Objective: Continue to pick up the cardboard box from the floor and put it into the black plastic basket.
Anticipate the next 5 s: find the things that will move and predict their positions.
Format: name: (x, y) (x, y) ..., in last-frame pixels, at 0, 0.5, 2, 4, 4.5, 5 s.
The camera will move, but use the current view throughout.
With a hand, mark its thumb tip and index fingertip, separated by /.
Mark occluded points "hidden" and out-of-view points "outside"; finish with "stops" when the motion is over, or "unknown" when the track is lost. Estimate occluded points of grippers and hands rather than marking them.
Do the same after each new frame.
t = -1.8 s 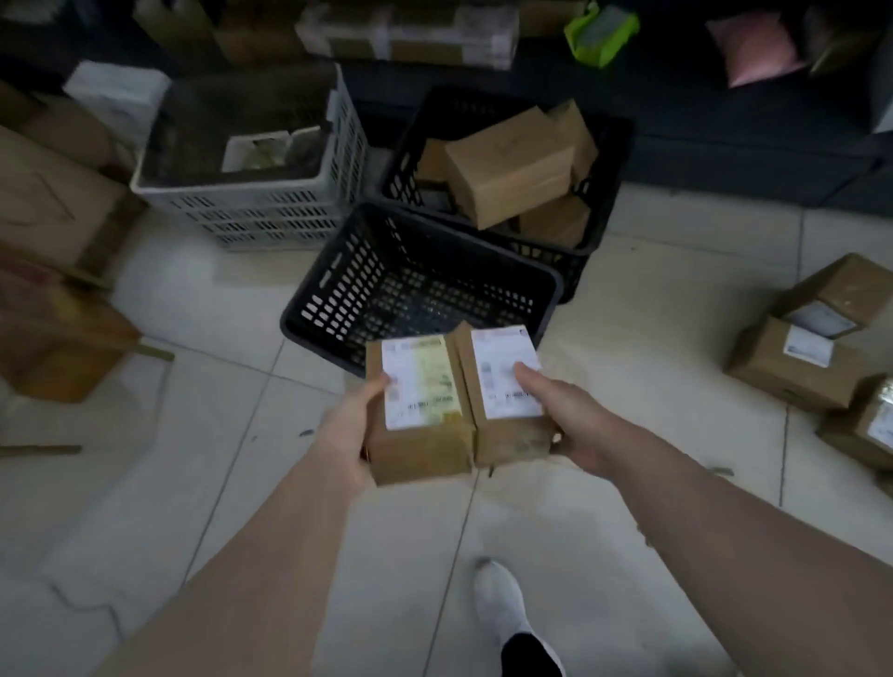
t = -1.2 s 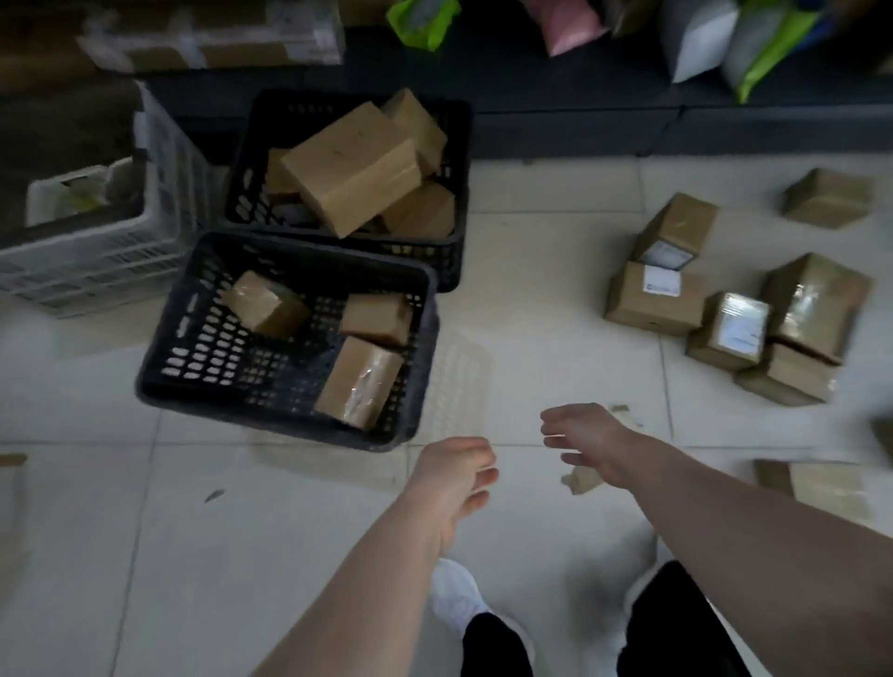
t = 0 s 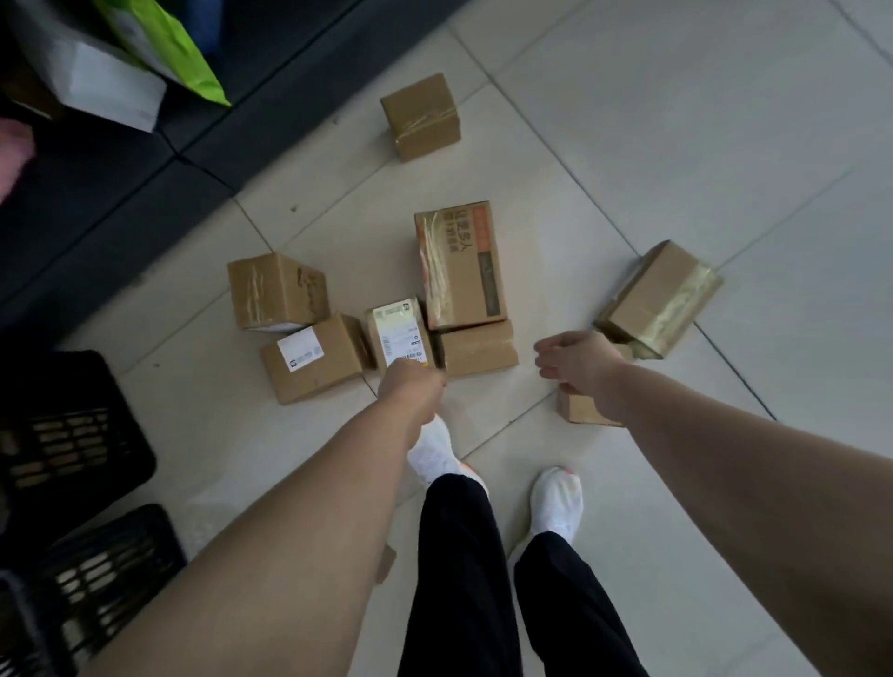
large box with orange and black print: (460, 265) (462, 269) (124, 546) hidden hidden hidden
cardboard box with wraparound white and yellow label: (315, 357) (315, 357) (315, 357) (315, 357) (316, 359) (313, 410)
left hand: (440, 379)/(437, 378) (430, 280)/(411, 273) outside (295, 375)/(299, 384) (298, 375)/(292, 390) (317, 390)/(264, 434)
right hand: (545, 356)/(536, 354) (488, 258)/(503, 257) outside/(5, 553) (382, 345)/(383, 352) (324, 329)/(322, 312) (352, 354)/(348, 325)

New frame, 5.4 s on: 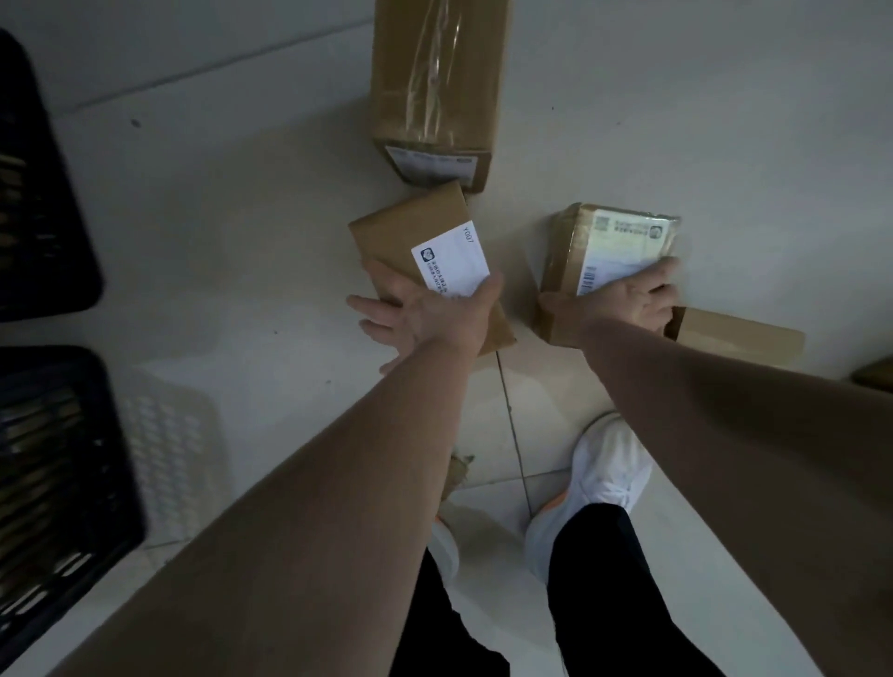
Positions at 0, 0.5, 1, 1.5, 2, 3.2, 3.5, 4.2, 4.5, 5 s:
cardboard box with wraparound white and yellow label: (430, 272) (382, 347) (260, 352) (43, 322) (23, 457) outside stops
small box with yellow-green label: (608, 272) (538, 351) (476, 339) hidden outside outside outside outside stops
left hand: (500, 278)/(366, 266) (364, 385)/(384, 342) unknown
right hand: (541, 289)/(673, 264) (592, 375)/(547, 353) unknown

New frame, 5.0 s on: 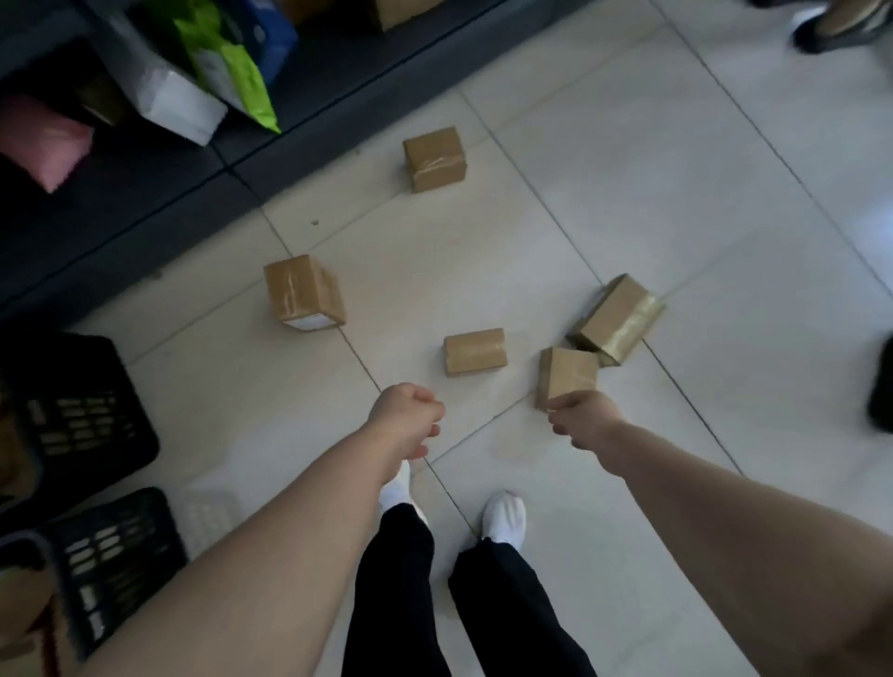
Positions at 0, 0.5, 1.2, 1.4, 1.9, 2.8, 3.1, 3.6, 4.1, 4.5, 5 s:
small box with blue-topped label: (567, 378) (567, 378) (558, 373) (543, 362) (494, 327) (306, 374) (302, 479) (141, 594) outside outside outside
medium box with white label across its seam: (617, 320) (617, 320) (625, 314) (629, 326) (584, 328) (408, 335) (378, 409) (205, 507) outside outside outside
left hand: (441, 405)/(437, 396) (526, 360)/(518, 352) (599, 393)/(540, 359) (576, 370)/(515, 350) (520, 307)/(516, 306) (303, 432)/(187, 360) (275, 536)/(248, 506) outside/(38, 671) outside outside (66, 584)/(58, 584)
right hand: (556, 414)/(547, 407) (608, 354)/(601, 350) (586, 312)/(629, 337) (611, 330)/(655, 341) (633, 321)/(590, 329) (399, 389)/(435, 275) (353, 478)/(377, 380) (81, 608)/(135, 560) outside outside (171, 532)/(179, 523)

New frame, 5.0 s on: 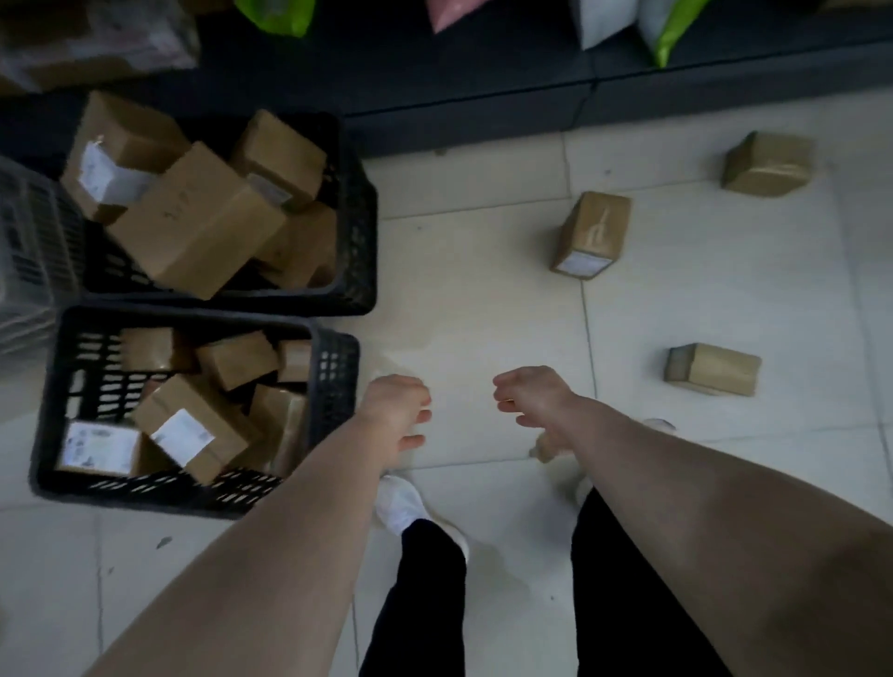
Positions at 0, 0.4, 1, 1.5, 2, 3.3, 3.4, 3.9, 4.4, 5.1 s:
taped box with handwriting and long label: (592, 235) (592, 235) (592, 235) (588, 226) (568, 263) (297, 226) stops
small plain oblong box: (713, 368) (713, 368) (713, 368) (714, 371) (649, 340) (373, 243) (370, 251) (348, 365) (263, 383) (263, 383)
left hand: (425, 393)/(435, 390) (682, 333)/(696, 328) (634, 330)/(629, 332) (629, 245)/(557, 225) (589, 265)/(546, 276) (276, 230)/(307, 241) (278, 230)/(308, 247) (273, 327)/(281, 349) (268, 434)/(273, 418) (329, 381)/(344, 374)
right hand: (501, 395)/(492, 390) (745, 382)/(728, 370) (713, 377)/(714, 328) (697, 379)/(704, 331) (663, 312)/(684, 311) (329, 177)/(367, 181) (328, 187)/(364, 194) (293, 352)/(285, 315) (266, 410)/(228, 394) (428, 298)/(419, 292)

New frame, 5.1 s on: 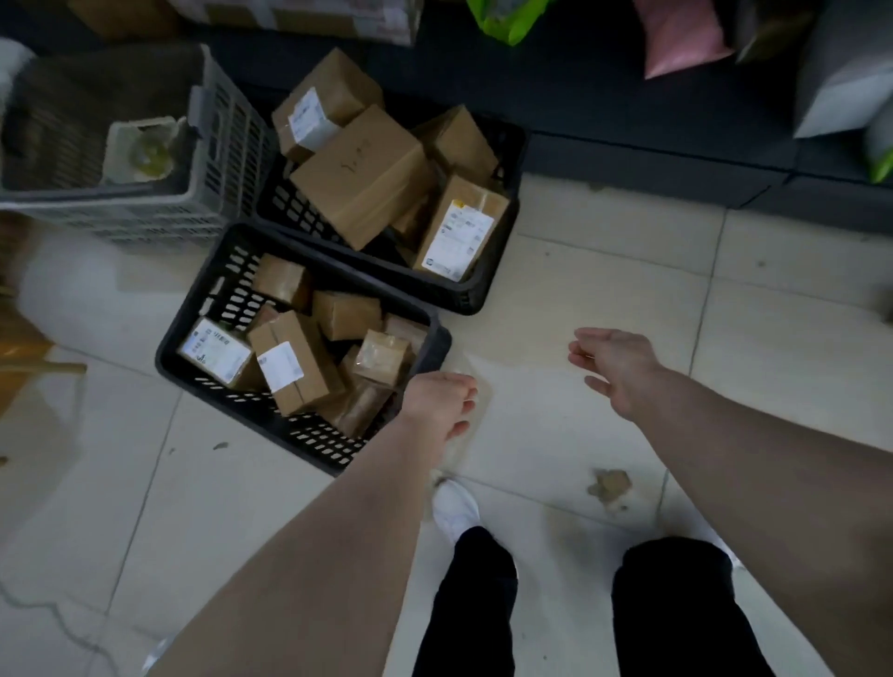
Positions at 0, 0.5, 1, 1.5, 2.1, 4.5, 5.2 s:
small plain taped cube box: outside outside outside outside (888, 325) (581, 360) (581, 360)
left hand: (464, 383)/(479, 381) outside outside outside outside (385, 416)/(390, 410) (398, 433)/(400, 426)
right hand: (578, 340)/(571, 331) outside outside outside outside (425, 354)/(415, 353) (447, 386)/(427, 386)

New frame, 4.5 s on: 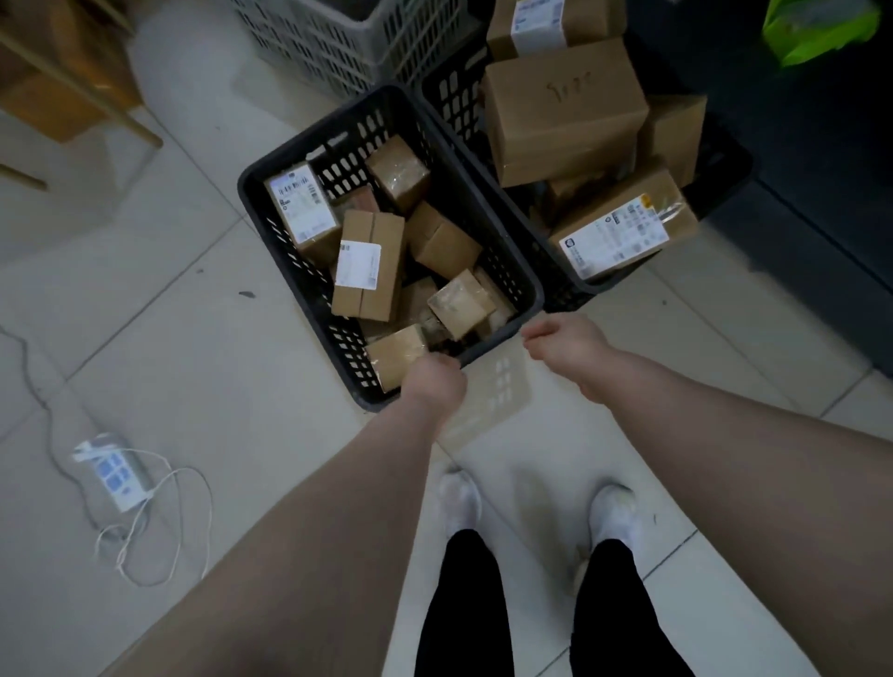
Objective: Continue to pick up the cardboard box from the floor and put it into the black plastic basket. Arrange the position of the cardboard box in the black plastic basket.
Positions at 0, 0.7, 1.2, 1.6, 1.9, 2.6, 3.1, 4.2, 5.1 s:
small box with yellow-green label: (442, 240) (442, 240) (442, 240) (442, 240) (442, 240) (442, 240) (442, 240) (739, 406) (753, 401)
medium box with white label across its seam: (368, 264) (368, 264) (368, 264) (368, 264) (368, 264) (368, 264) (713, 320) (697, 323) (705, 326)
black plastic basket: (389, 247) (384, 267) (367, 356) (404, 384) (508, 469) (739, 402) stops
left hand: (450, 374)/(452, 370) (436, 392)/(440, 385) (397, 452)/(399, 448) (341, 467)/(299, 440) (385, 482)/(357, 461) (645, 379)/(646, 353) (829, 339)/(819, 299) (720, 382)/(728, 311) (725, 385)/(734, 306)
right hand: (530, 338)/(516, 330) (515, 377)/(491, 364) (459, 398)/(445, 377) (478, 458)/(483, 395) (595, 563)/(609, 510) (818, 511)/(862, 474) (838, 451)/(882, 428) (765, 381)/(813, 386) (797, 419)/(791, 418)

